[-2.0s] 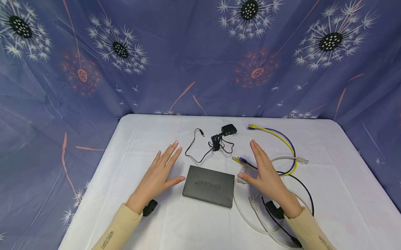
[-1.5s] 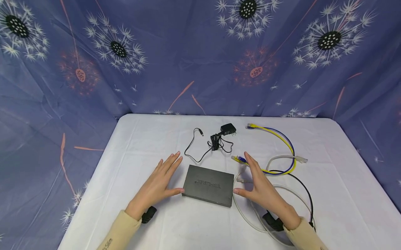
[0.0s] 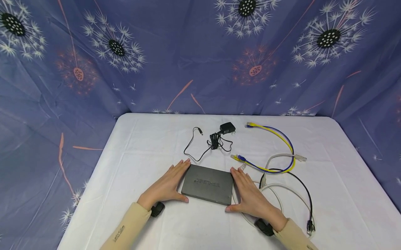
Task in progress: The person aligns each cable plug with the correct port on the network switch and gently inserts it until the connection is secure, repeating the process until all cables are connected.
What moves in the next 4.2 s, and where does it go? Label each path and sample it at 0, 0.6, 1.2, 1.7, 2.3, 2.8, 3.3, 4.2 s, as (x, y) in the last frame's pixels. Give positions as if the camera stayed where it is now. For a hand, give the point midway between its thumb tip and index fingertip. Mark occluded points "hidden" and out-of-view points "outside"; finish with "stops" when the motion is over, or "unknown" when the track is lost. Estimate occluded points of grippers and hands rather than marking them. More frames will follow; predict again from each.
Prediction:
dark gray network switch: (207, 185) (207, 185) (208, 182) (209, 175) (211, 171) (216, 161) (216, 159) (213, 154)
left hand: (192, 182) (194, 181) (194, 179) (193, 175) (191, 170) (190, 158) (195, 158) (192, 150)
right hand: (233, 190) (232, 190) (233, 186) (236, 181) (242, 177) (246, 171) (244, 169) (239, 173)

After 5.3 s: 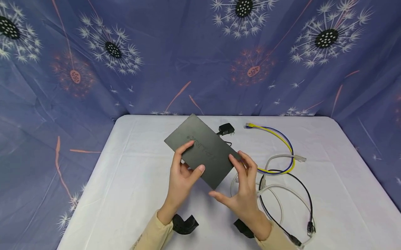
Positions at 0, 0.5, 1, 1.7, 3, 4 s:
dark gray network switch: (202, 151) (200, 155) (186, 162) (173, 167) (174, 170) (173, 173)
black power adapter with cord: (221, 133) (221, 133) (221, 133) (221, 133) (221, 133) (211, 132)
left hand: (202, 155) (195, 155) (178, 157) (165, 161) (162, 161) (164, 165)
right hand: (225, 175) (237, 164) (242, 150) (223, 137) (201, 130) (198, 132)

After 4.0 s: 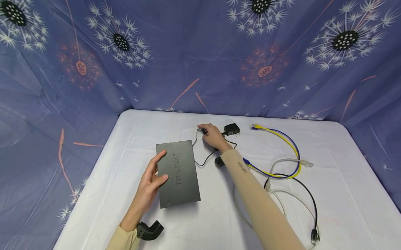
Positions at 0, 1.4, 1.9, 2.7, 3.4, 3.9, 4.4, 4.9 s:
dark gray network switch: (178, 173) (179, 173) (183, 173) (185, 173) (186, 174) (190, 175) (193, 178) (194, 178)
black power adapter with cord: (225, 135) (217, 145) (224, 144) (227, 143) stops
left hand: (169, 164) (172, 164) (175, 162) (177, 162) (178, 160) (181, 160) (185, 162) (186, 163)
right hand: (204, 131) (206, 131) (217, 132) (233, 136) (249, 139) (239, 150) (235, 151) (235, 152)

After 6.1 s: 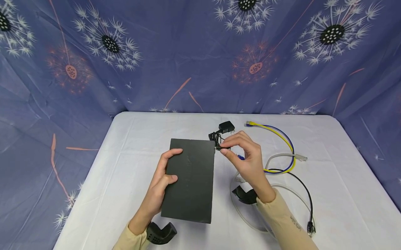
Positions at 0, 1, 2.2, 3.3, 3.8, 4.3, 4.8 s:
right hand: (224, 149) (223, 148) (247, 148) (247, 156) (246, 159) (248, 158) (257, 153)

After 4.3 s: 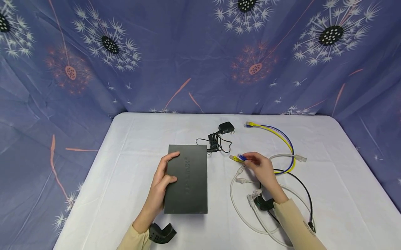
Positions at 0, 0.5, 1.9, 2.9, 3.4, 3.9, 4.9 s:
dark gray network switch: (187, 178) (188, 177) (192, 178) (192, 181) (194, 182) (196, 183) (197, 182)
blue ethernet cable: (293, 149) (292, 148) (264, 165) (274, 171) (278, 170) stops
left hand: (180, 166) (181, 165) (184, 163) (184, 164) (187, 165) (189, 166) (191, 166)
right hand: (248, 159) (257, 154) (248, 154) (233, 162) stops

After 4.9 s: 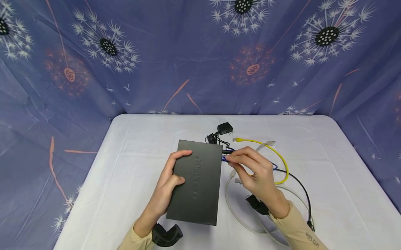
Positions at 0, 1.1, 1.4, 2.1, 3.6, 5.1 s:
dark gray network switch: (195, 182) (188, 175) (183, 169) (175, 161) (171, 162) (179, 166)
blue ethernet cable: (276, 167) (259, 163) (259, 148) stops
left hand: (189, 167) (182, 161) (178, 158) (169, 151) (166, 152) (175, 155)
right hand: (232, 161) (250, 155) (258, 155) (269, 161) (241, 170) (244, 167)

